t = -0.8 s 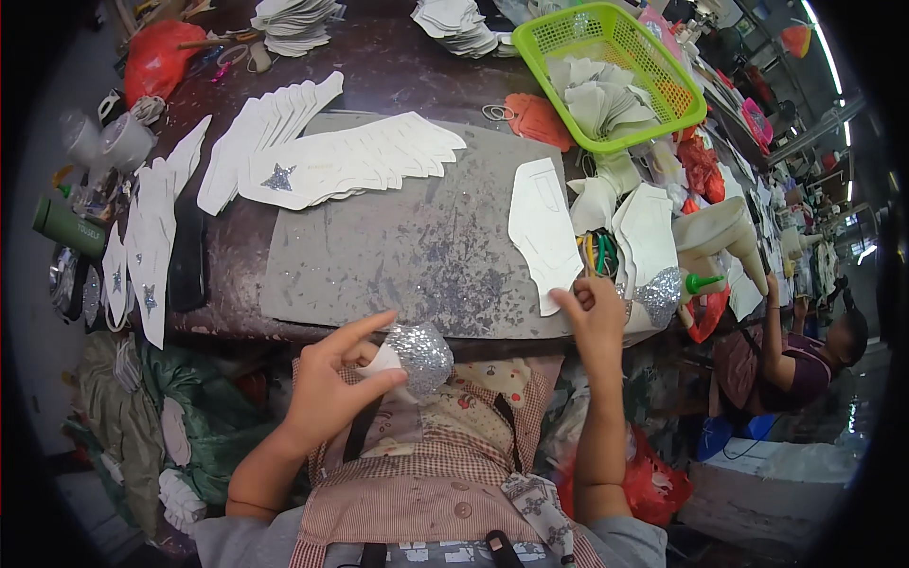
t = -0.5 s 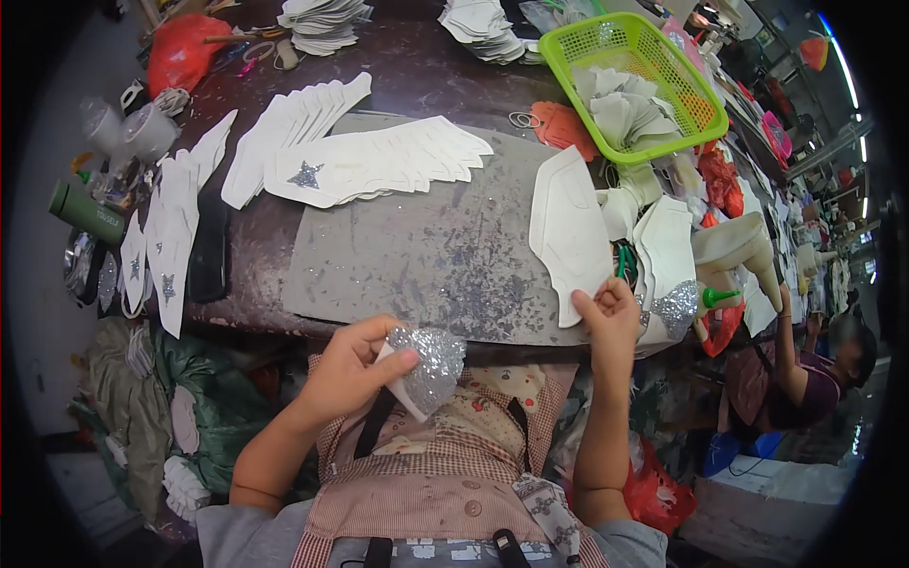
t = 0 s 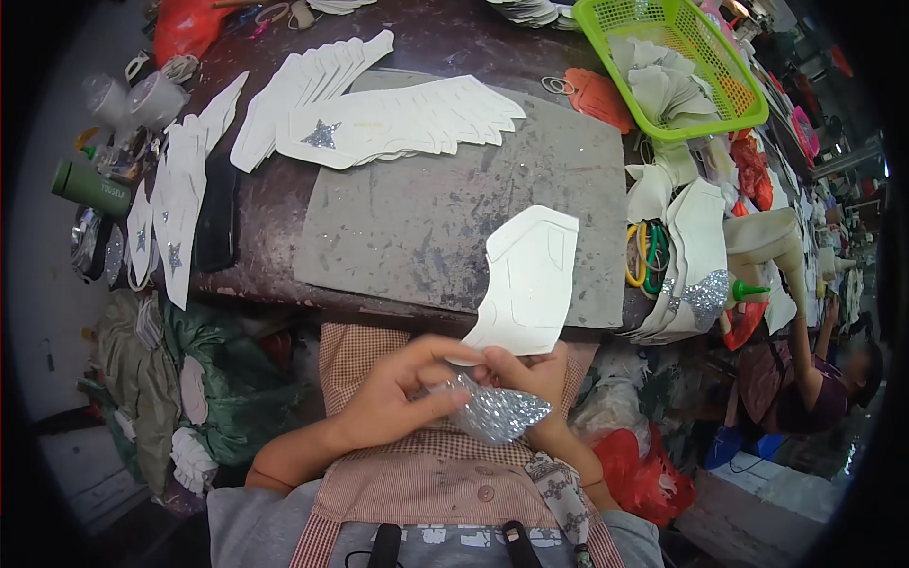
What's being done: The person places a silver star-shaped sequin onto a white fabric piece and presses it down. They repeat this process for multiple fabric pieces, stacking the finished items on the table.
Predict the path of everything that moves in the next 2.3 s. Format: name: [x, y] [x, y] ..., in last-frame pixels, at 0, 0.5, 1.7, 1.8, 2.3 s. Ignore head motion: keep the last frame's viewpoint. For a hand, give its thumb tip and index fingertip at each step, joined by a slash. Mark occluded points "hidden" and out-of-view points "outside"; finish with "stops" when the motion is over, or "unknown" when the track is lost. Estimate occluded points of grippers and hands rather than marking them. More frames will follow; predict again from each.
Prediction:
white fabric shoe panel: [528, 283] [530, 311] [543, 325] [543, 326] [526, 333]
silver glitter patch: [497, 410] [485, 418] [554, 428] [557, 426] [543, 422]
left hand: [464, 403]/[477, 358] [450, 400]/[458, 385] [506, 418]/[513, 378] [508, 420]/[515, 379] [510, 407]/[524, 373]
right hand: [489, 348]/[487, 335] [484, 375]/[488, 355] [532, 433]/[548, 421] [535, 433]/[551, 421] [523, 429]/[527, 403]

